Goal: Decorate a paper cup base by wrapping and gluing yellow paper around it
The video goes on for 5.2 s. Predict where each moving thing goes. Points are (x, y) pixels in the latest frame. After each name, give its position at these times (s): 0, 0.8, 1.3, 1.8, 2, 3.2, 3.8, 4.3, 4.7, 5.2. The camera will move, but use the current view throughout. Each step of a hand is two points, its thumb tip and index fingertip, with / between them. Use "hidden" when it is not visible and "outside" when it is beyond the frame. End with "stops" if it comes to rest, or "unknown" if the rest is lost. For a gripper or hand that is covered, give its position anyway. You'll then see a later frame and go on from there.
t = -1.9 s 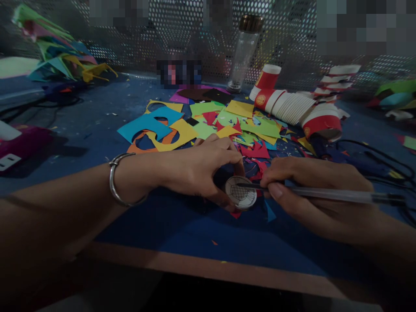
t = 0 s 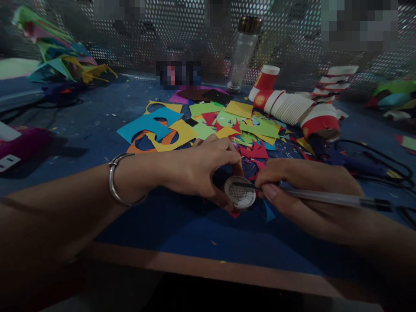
clear pen with black ends: (311, 195) (310, 197) (315, 199) (305, 196) (308, 197) (307, 193) (321, 195) (314, 190) (319, 192) (327, 197)
right hand: (266, 184)/(256, 197) (265, 186)/(257, 195) (265, 187)/(257, 195) (260, 185)/(253, 193) (265, 184)/(256, 192) (261, 182)/(255, 193) (273, 184)/(266, 197) (267, 181)/(260, 190) (271, 180)/(266, 193) (276, 183)/(267, 196)

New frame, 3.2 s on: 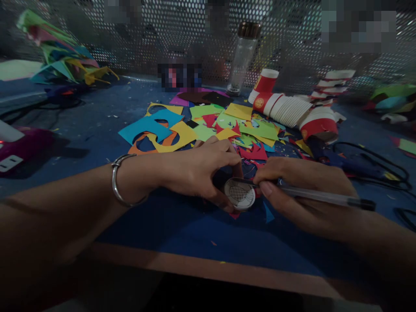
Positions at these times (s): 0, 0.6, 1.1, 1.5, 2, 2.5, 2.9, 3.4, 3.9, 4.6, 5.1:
small round white paper cup base with grid pattern: (240, 193) (240, 194) (240, 194) (241, 194) (240, 193) (241, 195) (241, 198) (236, 197) (240, 202) stops
clear pen with black ends: (304, 193) (317, 196) (311, 191) (315, 193) (323, 197) (325, 194) (329, 191) (328, 189) (333, 190) (324, 194) (320, 196)
left hand: (234, 213)/(236, 182) (233, 212)/(238, 181) (235, 214)/(237, 182) (234, 214)/(238, 181) (231, 213)/(237, 182) (231, 213)/(240, 185) (242, 222)/(236, 178) (232, 214)/(248, 190) (243, 227)/(240, 188) (241, 223)/(243, 192) (238, 223)/(240, 192)
right hand: (260, 183)/(255, 193) (272, 185)/(265, 197) (266, 181)/(259, 191) (270, 181)/(265, 194) (275, 184)/(266, 197) (275, 184)/(269, 196) (285, 181)/(281, 192) (289, 179)/(280, 189) (280, 182)/(276, 195) (275, 188)/(270, 201) (270, 189)/(263, 197)

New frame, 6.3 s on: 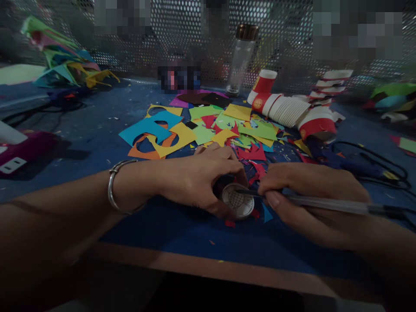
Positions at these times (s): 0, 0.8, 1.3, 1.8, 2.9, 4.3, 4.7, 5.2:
clear pen with black ends: (319, 203) (309, 202) (317, 207) (307, 204) (316, 210) (314, 211) (311, 210) (305, 209)
right hand: (267, 191)/(260, 200) (262, 191)/(256, 198) (267, 195)/(258, 203) (260, 192)/(253, 200) (266, 197)/(260, 205) (264, 197)/(258, 205) (263, 196)/(257, 204) (261, 193)/(252, 202)

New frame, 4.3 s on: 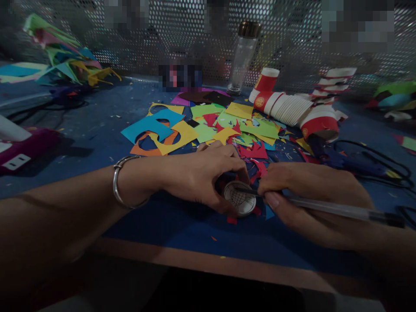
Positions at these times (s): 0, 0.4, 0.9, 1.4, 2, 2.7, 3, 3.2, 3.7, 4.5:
clear pen with black ends: (318, 205) (315, 205) (309, 204) (318, 208) (307, 204) (325, 209) (333, 204) (328, 205) (321, 208) (310, 206)
right hand: (268, 193)/(261, 201) (267, 192)/(260, 199) (265, 189)/(255, 198) (268, 195)/(262, 205) (262, 191)/(255, 199) (272, 194)/(265, 205) (276, 192)/(268, 199) (274, 194)/(268, 202) (272, 198)/(265, 206) (265, 192)/(257, 200)

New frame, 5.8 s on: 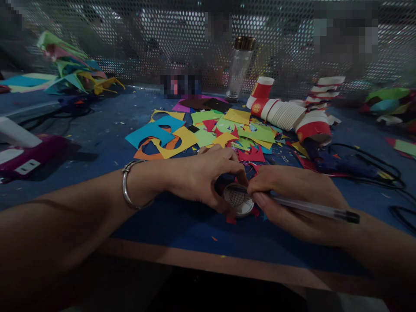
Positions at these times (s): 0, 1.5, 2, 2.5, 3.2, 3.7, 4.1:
clear pen with black ends: (294, 203) (297, 206) (299, 206) (295, 205) (293, 203) (305, 202) (298, 200)

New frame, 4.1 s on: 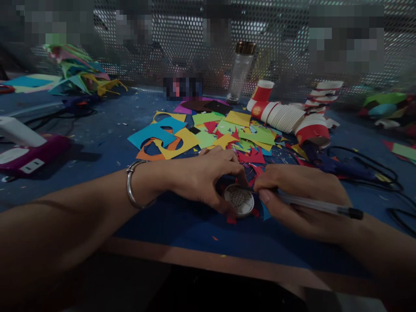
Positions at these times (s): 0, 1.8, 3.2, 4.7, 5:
clear pen with black ends: (298, 200) (316, 218) (312, 212) (320, 209) (322, 210)
right hand: (259, 190)/(254, 198) (270, 202)/(270, 215) (263, 200)/(257, 212) (270, 195)/(266, 207) (272, 198)/(270, 210)

